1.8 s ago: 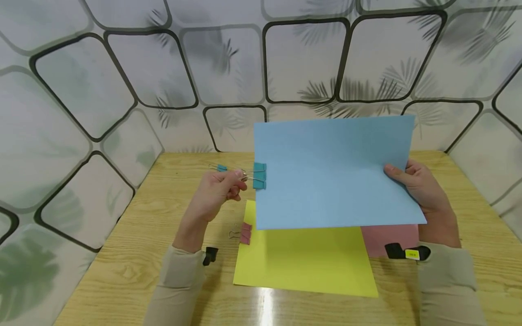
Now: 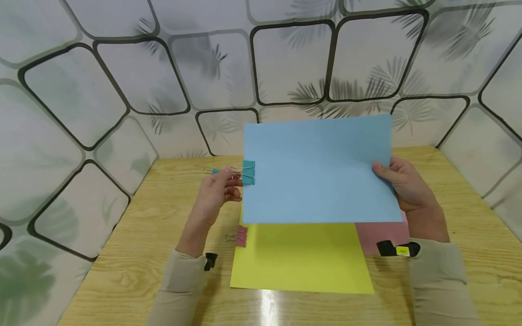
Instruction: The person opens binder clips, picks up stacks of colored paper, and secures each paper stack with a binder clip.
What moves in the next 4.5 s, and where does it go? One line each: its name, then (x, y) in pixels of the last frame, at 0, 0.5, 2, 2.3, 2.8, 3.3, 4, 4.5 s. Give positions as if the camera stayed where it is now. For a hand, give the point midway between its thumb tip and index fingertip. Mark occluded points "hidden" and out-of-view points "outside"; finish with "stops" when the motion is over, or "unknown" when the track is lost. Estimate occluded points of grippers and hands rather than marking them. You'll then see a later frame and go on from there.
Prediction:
blue paper stack: (320, 171) (312, 171) (302, 174) (299, 173) (296, 175) (297, 170) stops
right hand: (370, 161) (362, 166) (352, 170) (350, 174) (344, 176) (343, 172) (340, 168) (339, 170)

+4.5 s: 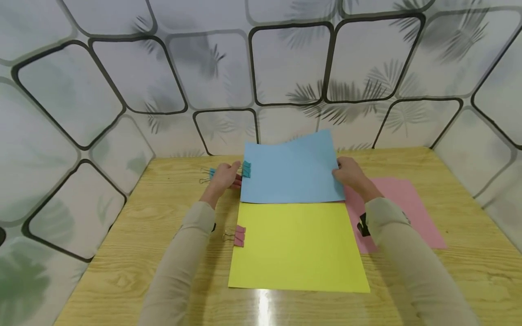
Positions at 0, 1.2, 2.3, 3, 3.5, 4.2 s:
left hand: (238, 165) (239, 172) (240, 173) (241, 184) (247, 195) (238, 197)
right hand: (336, 171) (335, 176) (334, 174) (337, 180) (334, 182) (361, 192)

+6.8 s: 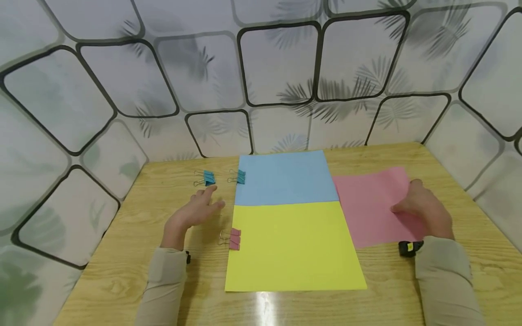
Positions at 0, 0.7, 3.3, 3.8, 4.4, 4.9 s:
left hand: (221, 192) (219, 194) (218, 201) stops

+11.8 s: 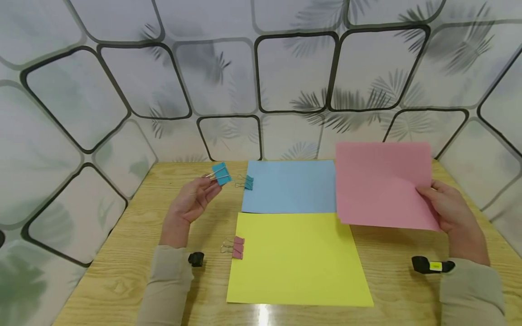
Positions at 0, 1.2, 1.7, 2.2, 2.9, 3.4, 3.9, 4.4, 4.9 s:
pink paper stack: hidden (380, 185) (377, 185) (372, 186) (367, 187) (364, 188) stops
blue binder clip: (221, 174) (225, 170) (232, 173) (234, 173) (240, 173) (249, 185) (256, 197) (253, 195) (252, 199)
left hand: (213, 177) (220, 182) (220, 185) (220, 183) (237, 188) (242, 201) (246, 206) (242, 205) (239, 207)

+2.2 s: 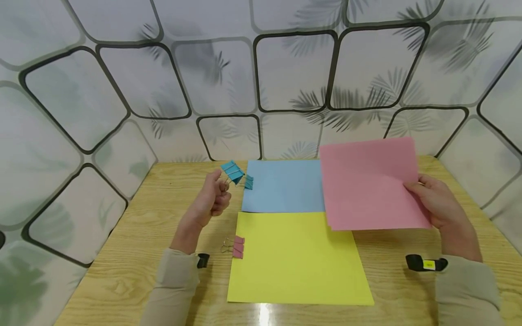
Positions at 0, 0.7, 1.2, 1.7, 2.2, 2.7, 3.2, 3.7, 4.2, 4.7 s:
pink paper stack: (372, 185) (367, 186) (364, 187) (365, 188) (364, 187) (362, 186) stops
blue binder clip: (233, 172) (240, 173) (249, 184) (256, 196) (253, 194) (252, 199) (254, 193) (243, 179) (243, 182) (246, 195)
left hand: (220, 182) (237, 188) (242, 200) (245, 205) (242, 204) (239, 207) (245, 201) (241, 190) (242, 195) (242, 205)
right hand: (400, 179) (394, 179) (392, 180) stops

